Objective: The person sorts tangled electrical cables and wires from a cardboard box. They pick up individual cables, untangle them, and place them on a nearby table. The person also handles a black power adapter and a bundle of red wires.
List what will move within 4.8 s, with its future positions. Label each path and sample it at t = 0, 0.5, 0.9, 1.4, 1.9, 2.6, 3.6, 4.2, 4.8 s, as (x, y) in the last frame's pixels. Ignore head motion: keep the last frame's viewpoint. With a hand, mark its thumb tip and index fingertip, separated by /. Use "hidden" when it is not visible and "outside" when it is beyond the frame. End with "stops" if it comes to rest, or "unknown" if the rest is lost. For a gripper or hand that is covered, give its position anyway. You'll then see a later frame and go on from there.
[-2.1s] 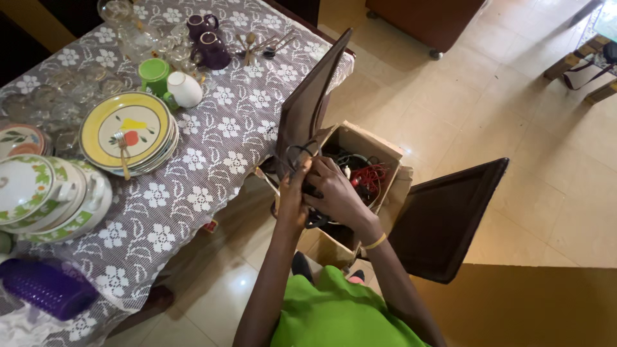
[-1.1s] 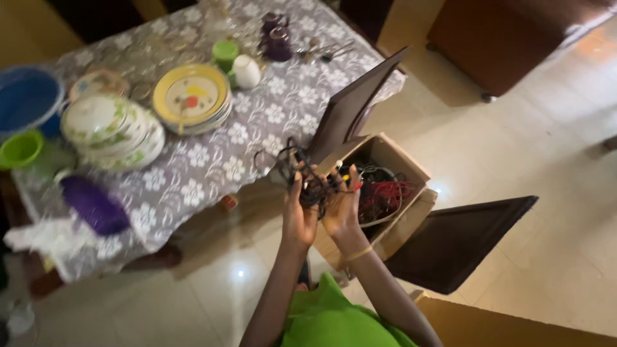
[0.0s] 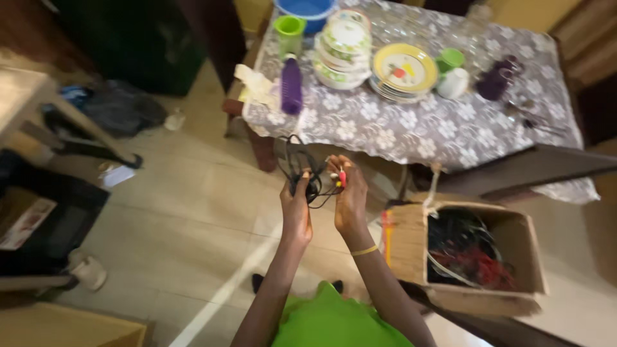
black AV cable with colored plugs: (308, 178) (208, 180) (160, 198) (103, 180) (34, 175) outside outside outside outside
left hand: (305, 176)/(307, 169) (169, 186)/(173, 180) (75, 212)/(88, 202) outside/(9, 183) outside outside outside outside outside
right hand: (350, 165)/(341, 157) (202, 166)/(199, 175) (89, 174)/(75, 183) (4, 152)/outside outside outside outside outside outside

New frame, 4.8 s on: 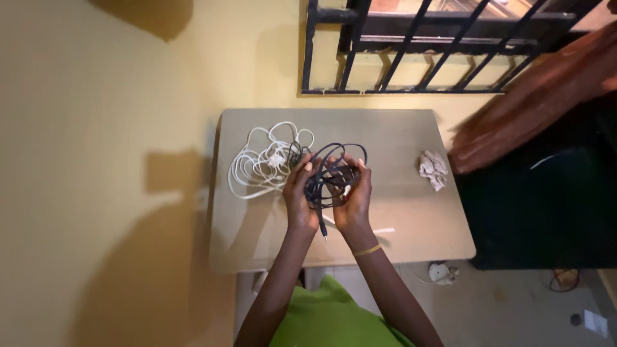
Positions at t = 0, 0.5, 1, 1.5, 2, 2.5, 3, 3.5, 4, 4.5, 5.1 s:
black AV cable with colored plugs: (332, 179) (325, 161) (325, 178) (325, 178) (325, 178) (325, 178) (325, 178) (325, 178) hidden hidden hidden
left hand: (308, 166)/(308, 155) (294, 131)/(302, 128) (314, 140)/(328, 136) (344, 165)/(366, 160) (393, 201)/(419, 202) (475, 292)/(516, 307) outside outside outside outside unknown
right hand: (363, 162)/(346, 157) (348, 133)/(359, 136) (359, 148)/(353, 142) (407, 184)/(398, 175) (468, 248)/(456, 232) outside/(538, 342) outside outside outside outside unknown

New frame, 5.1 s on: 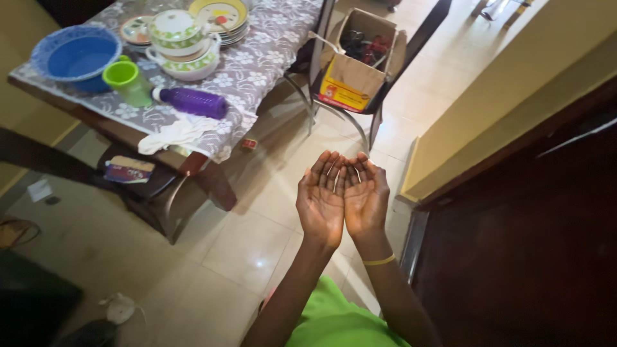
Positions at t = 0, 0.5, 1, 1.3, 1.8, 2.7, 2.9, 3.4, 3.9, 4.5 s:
left hand: (306, 172)/(327, 152) (357, 134)/(380, 123) (381, 69)/(402, 61) (381, 35)/(400, 25) outside outside outside outside outside outside
right hand: (375, 165)/(363, 158) (423, 135)/(411, 128) (444, 75)/(434, 69) (444, 38)/(432, 31) (442, 4)/outside outside outside outside outside outside

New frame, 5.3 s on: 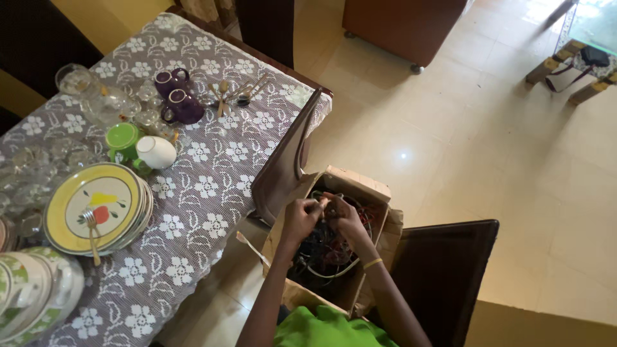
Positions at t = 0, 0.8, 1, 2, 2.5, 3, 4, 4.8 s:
thick black power cord: (322, 207) (328, 230) (355, 227) (320, 266) (299, 265) (273, 280) outside outside
left hand: (325, 204)/(319, 214) (283, 240)/(293, 221) (333, 284)/(321, 242) (292, 245)/(306, 250) (288, 255)/(302, 243) (285, 253)/(299, 246) outside outside
right hand: (331, 224)/(323, 195) (334, 230)/(332, 249) (340, 232)/(338, 252) (353, 244)/(348, 281) (342, 245)/(323, 260) (294, 270)/(294, 260) (281, 305)/(255, 309) outside

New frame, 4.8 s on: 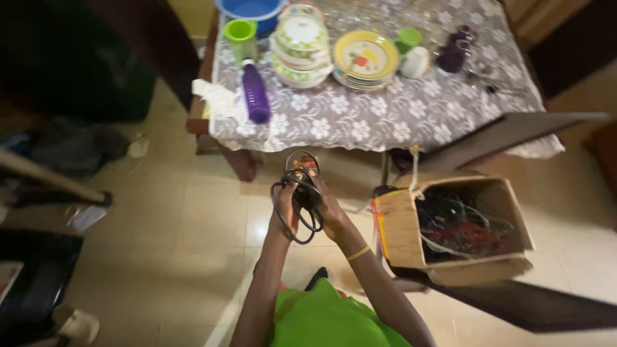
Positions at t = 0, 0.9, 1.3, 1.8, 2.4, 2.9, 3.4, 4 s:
thick black power cord: (299, 200) (137, 266) (61, 304) outside outside outside outside outside
left hand: (297, 177)/(304, 166) (19, 281)/(19, 267) outside outside outside outside outside outside
right hand: (317, 193)/(305, 175) (81, 241)/(89, 251) outside outside outside outside outside outside

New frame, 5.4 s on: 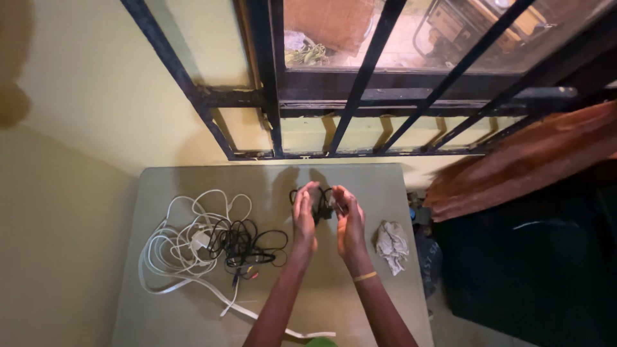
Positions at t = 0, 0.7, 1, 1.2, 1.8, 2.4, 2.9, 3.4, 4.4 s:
left hand: (304, 193)/(312, 182) (298, 253)/(323, 244) (275, 304)/(307, 297) (259, 332)/(295, 327) outside outside outside unknown
right hand: (350, 196)/(339, 188) (362, 255)/(354, 250) (356, 317)/(347, 307) outside/(334, 345) outside outside unknown

